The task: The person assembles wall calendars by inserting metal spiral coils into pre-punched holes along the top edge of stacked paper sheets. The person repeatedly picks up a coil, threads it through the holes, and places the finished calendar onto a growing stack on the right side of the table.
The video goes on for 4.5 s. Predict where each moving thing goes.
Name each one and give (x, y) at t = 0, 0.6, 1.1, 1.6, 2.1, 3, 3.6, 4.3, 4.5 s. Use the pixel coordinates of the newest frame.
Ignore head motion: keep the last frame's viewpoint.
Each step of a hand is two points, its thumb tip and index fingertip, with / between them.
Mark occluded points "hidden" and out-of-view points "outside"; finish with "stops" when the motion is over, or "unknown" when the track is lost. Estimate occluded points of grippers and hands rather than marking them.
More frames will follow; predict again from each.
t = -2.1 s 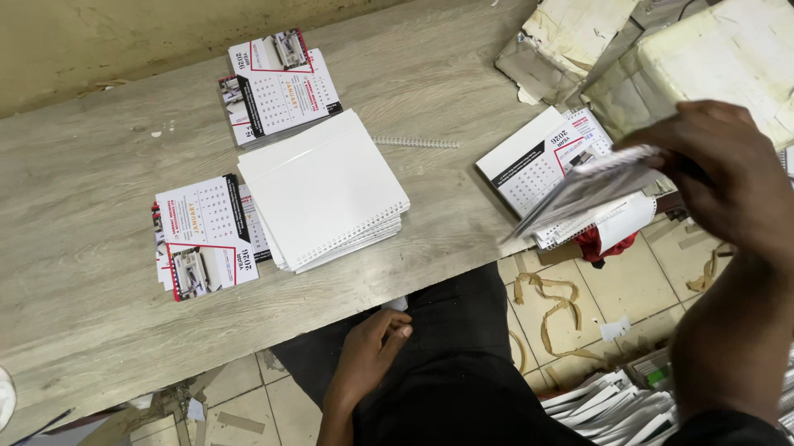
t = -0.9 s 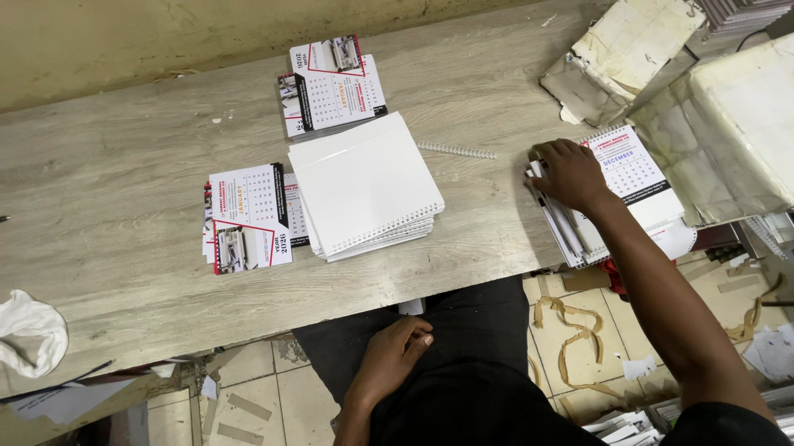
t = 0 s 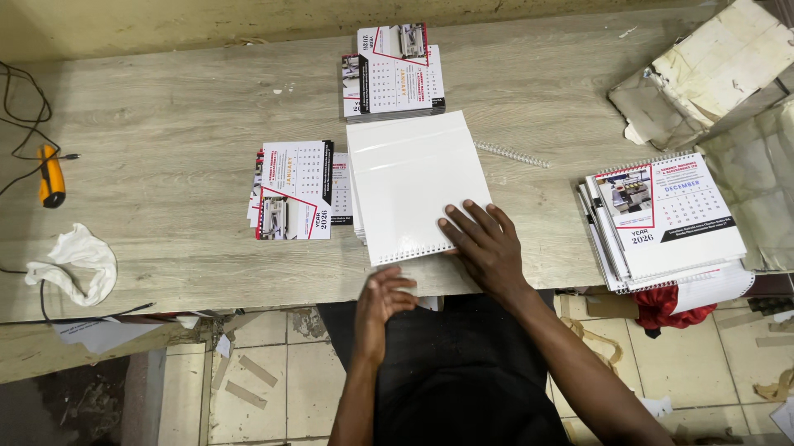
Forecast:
white punched calendar backing board: (419, 188) (456, 189) (438, 170) (465, 173) (446, 198) (439, 206) (442, 205) (441, 213) (439, 207)
left hand: (375, 280)/(401, 270) (381, 227)/(379, 203) (385, 190)/(388, 185) (374, 239)/(373, 207) (394, 263)/(363, 231) (396, 269)/(370, 245) (398, 264)/(371, 244) (410, 238)/(408, 225) (405, 232)/(406, 217)
right hand: (442, 249)/(439, 222) (511, 201)/(515, 181) (492, 178)/(490, 187) (507, 200)/(499, 192) (481, 225)/(524, 188) (438, 265)/(421, 237) (428, 259)/(421, 230) (417, 270)/(412, 245) (422, 259)/(411, 239)

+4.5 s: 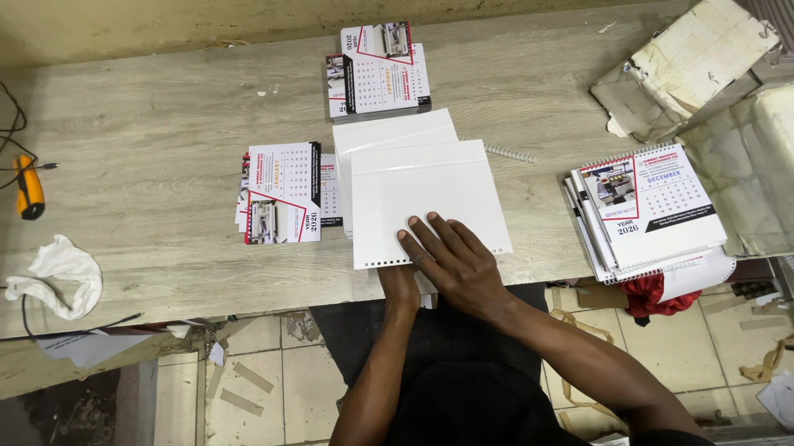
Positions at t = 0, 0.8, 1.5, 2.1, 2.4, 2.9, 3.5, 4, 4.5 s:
left hand: (395, 230)/(395, 216) (392, 267)/(404, 253) (386, 259)/(394, 241) (384, 254)/(406, 255) (383, 254)/(409, 263) (381, 254)/(409, 263) (375, 249)/(398, 266) (381, 251)/(396, 259) (386, 254)/(398, 249)
right hand: (413, 257)/(401, 238) (409, 261)/(401, 239) (408, 261)/(397, 241) (407, 262)/(396, 242) (404, 267)/(395, 241) (410, 260)/(395, 242) (394, 269)/(392, 241) (293, 244)/(287, 218) (291, 236)/(288, 216)

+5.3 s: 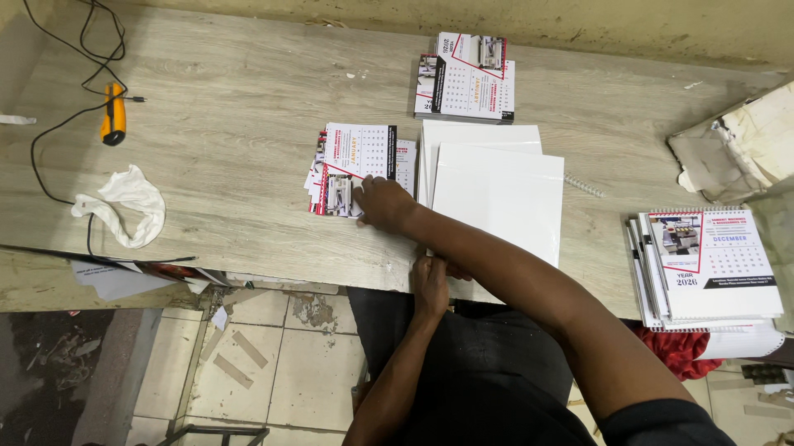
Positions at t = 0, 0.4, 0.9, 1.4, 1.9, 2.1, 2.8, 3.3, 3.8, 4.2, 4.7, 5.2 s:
white punched calendar backing board: (496, 208) (500, 207) (493, 208) (496, 208) (501, 206) (498, 205) (496, 209) (480, 199) (495, 201) (504, 196) (505, 189) (512, 155)
set of printed calendar pages: (357, 168) (359, 171) (354, 173) (354, 171) (361, 171) (359, 171) (467, 135) (540, 222) (548, 218) (586, 223) (533, 215) (535, 211)
left hand: (447, 243)/(461, 273) (435, 250)/(455, 264) (432, 244)/(450, 267) (435, 248)/(452, 277) (436, 257)/(457, 271) (434, 250)/(444, 274) (445, 243)/(470, 269) (447, 242)/(472, 266) (449, 244)/(467, 262) stops
right hand: (361, 211)/(360, 188) (366, 176)/(398, 150) (368, 154)/(397, 136) (374, 154)/(395, 134) (374, 150)/(392, 135) (371, 154)/(387, 134) (517, 150)/(486, 156) (588, 244)/(611, 230) (594, 258)/(596, 252) (658, 239)/(651, 236) (583, 237)/(591, 229) (580, 237)/(589, 222)

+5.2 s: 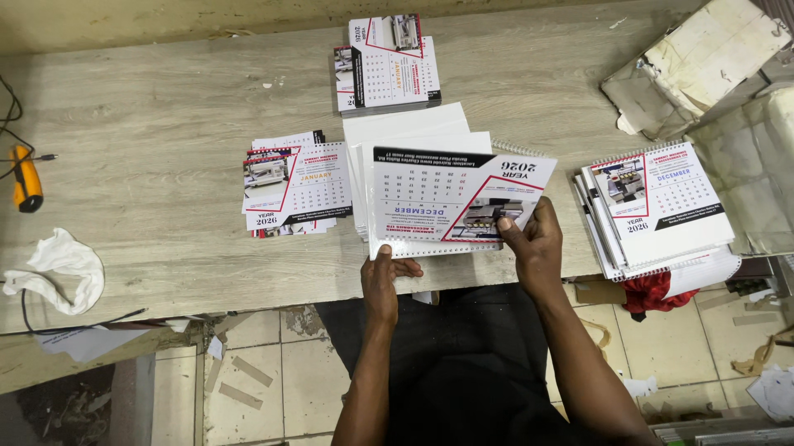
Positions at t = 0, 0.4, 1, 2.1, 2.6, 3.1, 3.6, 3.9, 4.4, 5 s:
white punched calendar backing board: (429, 142) (427, 146) (427, 146) (434, 146) (425, 122) (432, 137) (427, 150) stops
set of printed calendar pages: (457, 198) (446, 203) (440, 205) (436, 173) (428, 167) (440, 201) (441, 208) stops
white spiral binding coil: (516, 150) (516, 150) (516, 150) (516, 150) (516, 150) (516, 150) (504, 147) (513, 158) (479, 290) (428, 304)
left hand: (385, 248)/(408, 258) (387, 249)/(409, 257) (384, 247)/(415, 261) (388, 191)/(361, 151) (387, 192)/(375, 171) (395, 247)/(413, 253) (395, 251)/(412, 261) (380, 251)/(413, 262) (471, 305)/(474, 293) (437, 307)/(440, 306)
right hand: (504, 215)/(513, 198) (493, 217)/(503, 190) (487, 215)/(499, 188) (469, 184)/(494, 132) (476, 179)/(478, 155) (485, 212)/(487, 191) (518, 150)/(521, 133) (535, 171)/(537, 166) (487, 291)/(484, 288) (446, 300)/(449, 289)

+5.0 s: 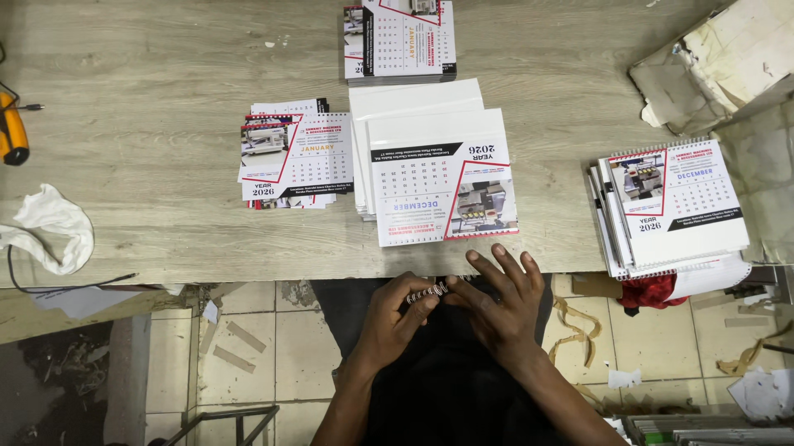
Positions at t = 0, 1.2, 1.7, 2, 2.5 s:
white spiral binding coil: (426, 292) (408, 252) (405, 275) (408, 254) (408, 256)
left hand: (435, 299)/(438, 297) (397, 244)/(408, 248) (400, 240)/(403, 243) (400, 241)/(402, 247) (399, 245)/(401, 253)
right hand: (445, 291)/(449, 281) (422, 253)/(407, 241) (407, 284)/(407, 279) (418, 244)/(421, 243) (414, 244)/(419, 249)

